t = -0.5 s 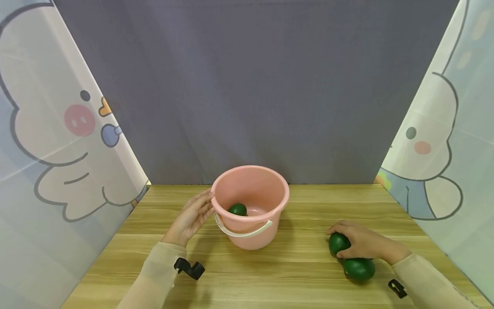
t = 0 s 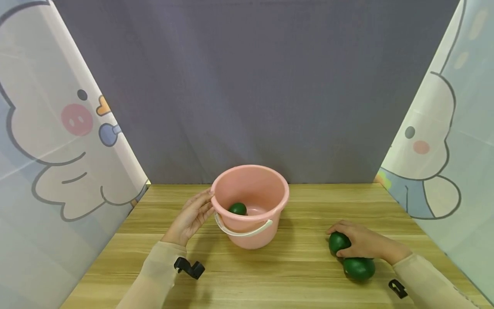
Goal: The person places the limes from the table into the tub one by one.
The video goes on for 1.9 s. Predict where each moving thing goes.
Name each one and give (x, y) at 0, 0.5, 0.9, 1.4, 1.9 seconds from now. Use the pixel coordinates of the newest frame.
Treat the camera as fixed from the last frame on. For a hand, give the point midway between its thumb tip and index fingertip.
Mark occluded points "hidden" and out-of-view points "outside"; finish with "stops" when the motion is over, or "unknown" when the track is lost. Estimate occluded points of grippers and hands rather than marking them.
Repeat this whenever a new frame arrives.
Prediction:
dark green lime: (340, 245) (339, 244) (338, 241) (341, 230) (343, 220)
right hand: (333, 250) (333, 249) (332, 246) (336, 235) (339, 226)

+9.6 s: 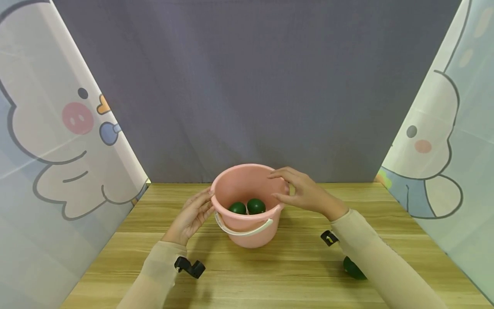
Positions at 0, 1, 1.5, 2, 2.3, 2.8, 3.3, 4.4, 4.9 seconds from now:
right hand: (271, 190) (288, 192) (301, 193) (311, 198) (315, 201) (324, 209) (333, 218) (352, 237) (359, 239)

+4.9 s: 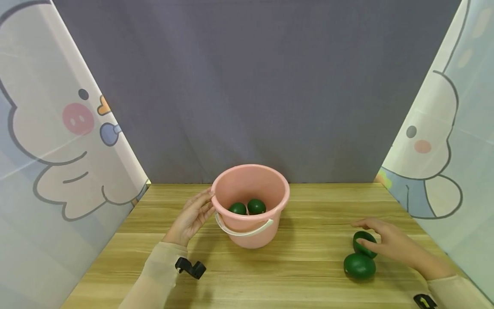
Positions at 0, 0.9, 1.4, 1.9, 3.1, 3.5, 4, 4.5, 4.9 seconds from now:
dark green lime: (365, 245) (365, 244) (364, 244) (362, 242) (361, 241) (363, 239) (364, 234) (363, 231) (360, 227)
right hand: (360, 239) (363, 242) (359, 241) (355, 241) (355, 240) (357, 238) (359, 234) (357, 230) (355, 226)

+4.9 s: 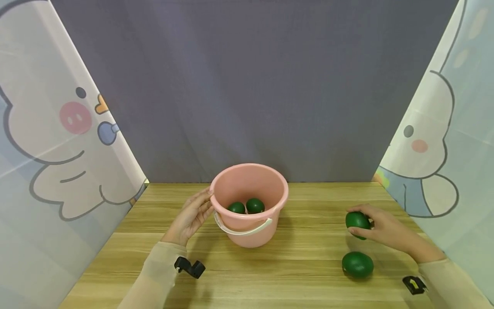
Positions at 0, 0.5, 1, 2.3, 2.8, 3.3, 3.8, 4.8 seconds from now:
dark green lime: (358, 225) (353, 220) (349, 216) (335, 206) (328, 202) (322, 198) (316, 194) (299, 188)
right hand: (353, 225) (347, 221) (343, 218) (331, 209) (323, 205) (317, 200) (311, 197) (293, 191)

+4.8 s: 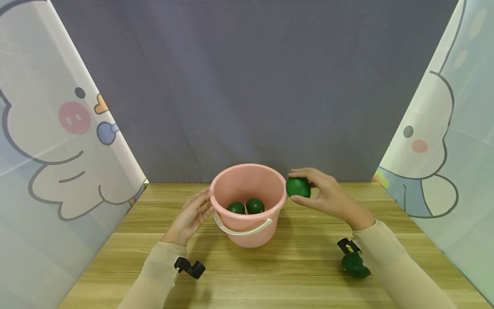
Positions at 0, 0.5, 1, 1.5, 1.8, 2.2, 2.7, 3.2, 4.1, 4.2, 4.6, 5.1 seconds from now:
dark green lime: (299, 188) (290, 186) (282, 185) (276, 184) (273, 185) (270, 186) (265, 198) hidden hidden hidden hidden hidden
right hand: (292, 191) (284, 189) (276, 187) (270, 186) (265, 187) (263, 188) (261, 188) (261, 190) (271, 192) (273, 192) (281, 193) (297, 195)

